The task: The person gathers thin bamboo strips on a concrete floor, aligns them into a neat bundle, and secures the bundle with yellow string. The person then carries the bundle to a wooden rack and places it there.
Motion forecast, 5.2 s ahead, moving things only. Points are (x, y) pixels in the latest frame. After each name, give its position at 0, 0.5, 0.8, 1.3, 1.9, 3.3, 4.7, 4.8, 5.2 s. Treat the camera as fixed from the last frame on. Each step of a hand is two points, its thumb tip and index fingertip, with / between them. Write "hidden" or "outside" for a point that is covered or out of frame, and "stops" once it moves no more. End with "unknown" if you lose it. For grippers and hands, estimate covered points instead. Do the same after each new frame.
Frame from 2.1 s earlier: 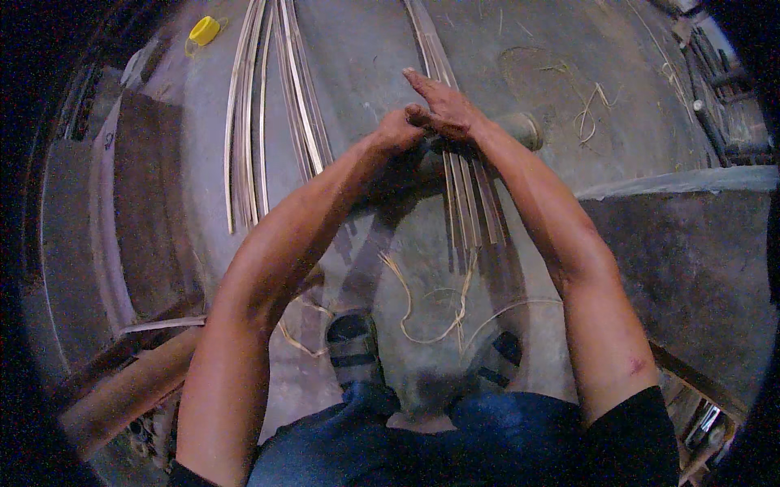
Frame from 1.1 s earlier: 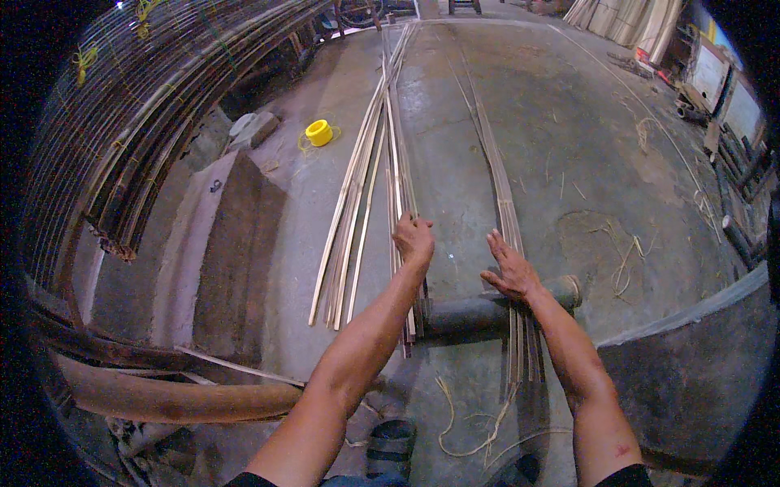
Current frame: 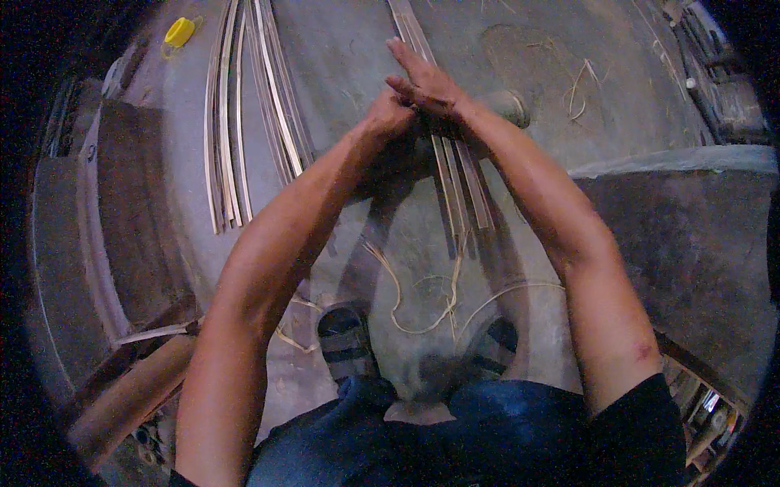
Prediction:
small bunch of bamboo strips: (417, 43) (433, 94) (409, 107) (402, 110) (414, 105) (403, 100) outside stops
thin bamboo strip: hidden hidden hidden hidden hidden hidden (190, 56) (226, 36) hidden
left hand: (428, 103)/(428, 105) (422, 91)/(417, 100) (409, 95)/(406, 103) (415, 93)/(409, 102) (417, 94)/(407, 100) (428, 98)/(430, 79) (189, 121)/(185, 120) (211, 105)/(204, 101) (406, 92)/(400, 94)
right hand: (389, 79)/(395, 41) (434, 242)/(433, 244) (462, 229)/(458, 232) (443, 236)/(443, 240) (484, 229)/(479, 233) (453, 148)/(449, 118) (429, 170)/(413, 134) (438, 167)/(423, 132) (438, 160)/(420, 123)

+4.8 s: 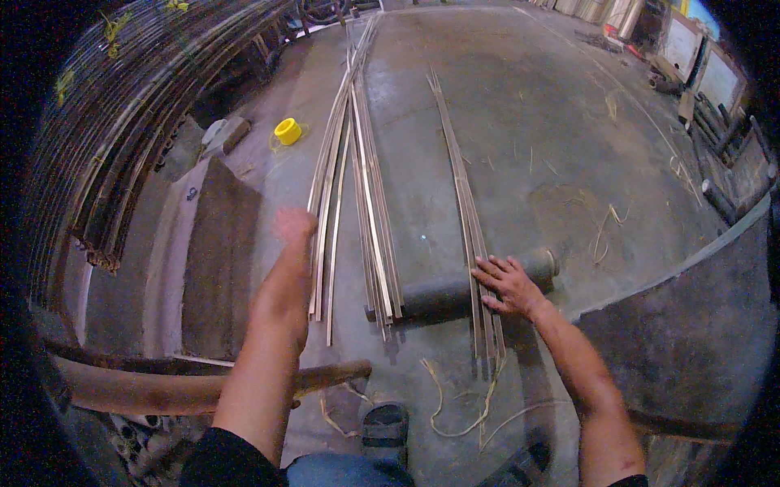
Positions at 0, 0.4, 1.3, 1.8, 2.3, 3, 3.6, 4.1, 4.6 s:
thick dark bamboo log: (461, 290) (461, 290) (461, 290) (461, 290) (461, 290) (461, 290) (461, 290) (459, 282) (561, 156)
thin bamboo strip: hidden (459, 224) (364, 167) hidden hidden hidden hidden hidden hidden
thin bamboo strip: hidden hidden hidden hidden (470, 237) (344, 142) (307, 158) hidden hidden
long thin bamboo strip: hidden hidden hidden hidden hidden (449, 172) (449, 172) (388, 165) (388, 182)
left hand: (302, 213)/(295, 208) (459, 237)/(454, 238) (387, 202)/(389, 206) (454, 229)/(451, 231) (473, 239)/(466, 242) (351, 172)/(346, 175) (289, 199)/(279, 203) (405, 188)/(410, 193) (397, 212)/(400, 215)
right hand: (480, 298)/(471, 271) (481, 292)/(470, 264) (483, 299)/(475, 269) (490, 277)/(479, 249) (493, 279)/(483, 251) (492, 287)/(484, 257) (484, 278)/(483, 245) (500, 264)/(488, 249) (558, 178)/(580, 162)

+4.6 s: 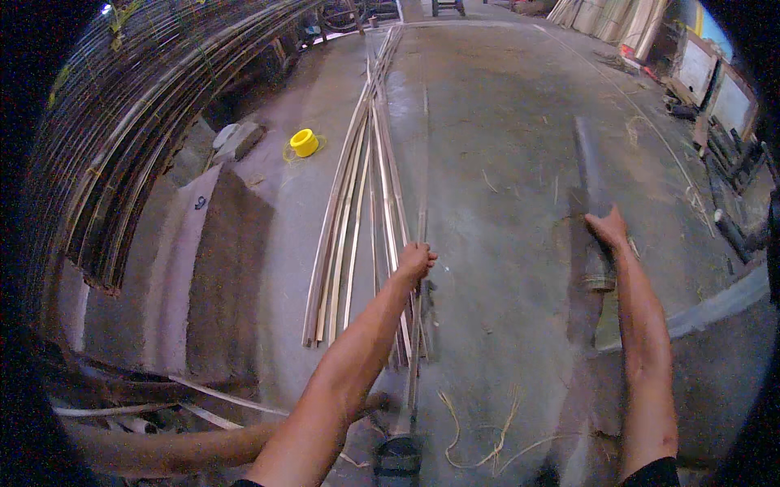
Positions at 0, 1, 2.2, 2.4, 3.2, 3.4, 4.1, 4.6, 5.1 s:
thick dark bamboo log: (595, 201) (591, 238) (591, 238) (591, 238) hidden hidden hidden hidden hidden
large bundle of bamboo strips: (368, 152) (368, 152) (368, 152) (368, 152) (368, 152) (368, 152) (368, 152) (373, 142) (377, 122)
long thin bamboo strip: (423, 219) hidden (147, 23) (138, 32) outside stops
right hand: (588, 221)/(610, 205) outside (716, 226)/(707, 235) (625, 85)/(624, 91) (567, 24)/(573, 35) (499, 6)/(503, 12) (384, 65)/(387, 77) (362, 89)/(373, 99) (366, 94)/(372, 102)

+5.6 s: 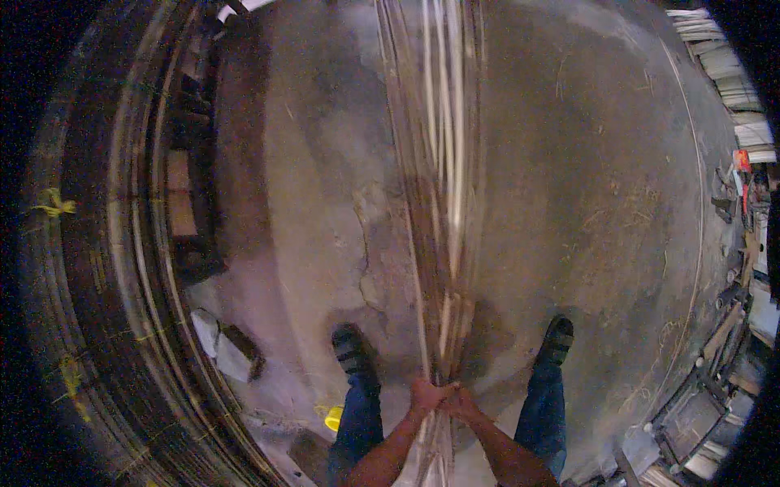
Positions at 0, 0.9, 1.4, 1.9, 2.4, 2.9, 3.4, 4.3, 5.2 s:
large bundle of bamboo strips: (441, 365) (494, 319) (580, 325) stops
left hand: (457, 378)/(439, 366) (498, 312)/(477, 300) (377, 435)/(365, 410) unknown
right hand: (439, 398)/(442, 380) (482, 337)/(487, 318) (610, 392)/(607, 390) unknown

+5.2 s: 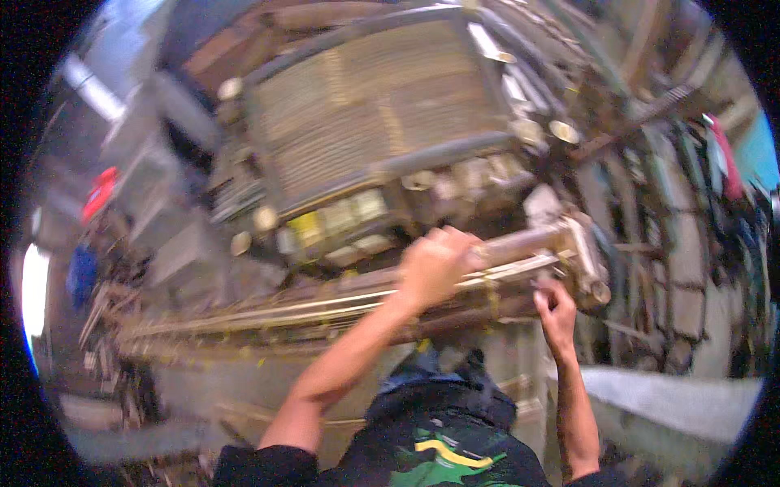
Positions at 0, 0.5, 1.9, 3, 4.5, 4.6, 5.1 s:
long thin bamboo strip: (353, 296) (306, 320) (396, 311) hidden hidden hidden hidden
hank of yellow string: hidden hidden (519, 370) (470, 342) hidden hidden hidden
hank of yellow string: hidden hidden hidden hidden (575, 365) (506, 352) hidden
hank of yellow string: hidden hidden hidden hidden (517, 229) (543, 220) (521, 200)
left hand: (469, 265)/(469, 251) (500, 288)/(493, 273) (483, 295)/(484, 290) (483, 219)/(479, 231) (560, 265)/(558, 261) (572, 239)/(571, 246) (466, 201)/(459, 204)
right hand: (552, 298)/(556, 289) (612, 251)/(603, 251) (512, 353)/(513, 350) (466, 359)/(472, 357) (550, 300)/(558, 305) (526, 340)/(536, 343) (536, 363)/(532, 347)

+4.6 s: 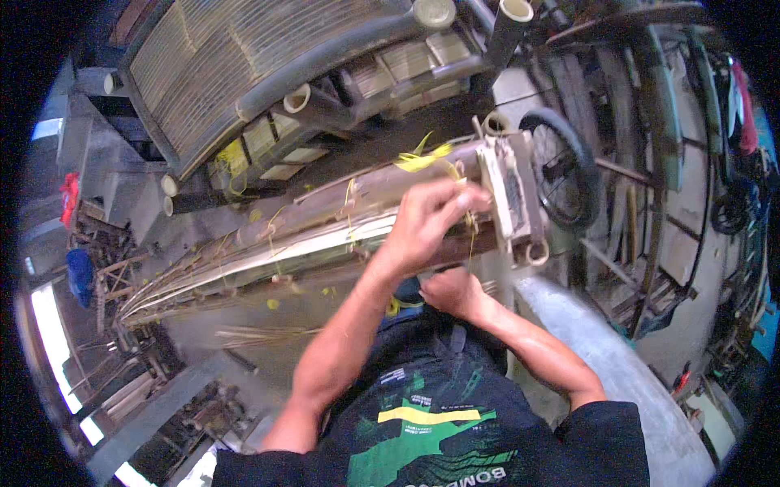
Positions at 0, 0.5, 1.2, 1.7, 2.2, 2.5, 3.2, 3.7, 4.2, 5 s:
hank of yellow string: (423, 157) (413, 110) hidden hidden hidden hidden hidden hidden hidden hidden
hank of yellow string: hidden hidden (199, 244) (282, 350) hidden hidden hidden hidden hidden hidden
hank of yellow string: hidden hidden hidden (243, 237) (247, 183) (227, 229) (227, 229) (227, 229) (227, 229) hidden
hank of yellow string: hidden hidden hidden (251, 218) (251, 218) (251, 218) (251, 218) (235, 323) (270, 309) (218, 316)
hank of yellow string: hidden hidden hidden hidden hidden (246, 325) (220, 295) (204, 274) (230, 204) hidden
left hand: (470, 193)/(473, 197) (328, 123)/(329, 122) (283, 267)/(279, 259) (276, 268)/(275, 262) (260, 181)/(268, 181) (208, 253)/(212, 246) (233, 281)/(228, 275) (231, 283)/(229, 279) (231, 210)/(236, 216) (205, 288)/(202, 285)
right hand: (422, 294)/(437, 296) (431, 324)/(426, 306) (204, 233)/(206, 229) (287, 324)/(299, 326) (303, 328)/(289, 313) (253, 322)/(257, 316) (186, 298)/(184, 295) (223, 309)/(233, 308) (262, 324)/(262, 318) (179, 231)/(187, 228)

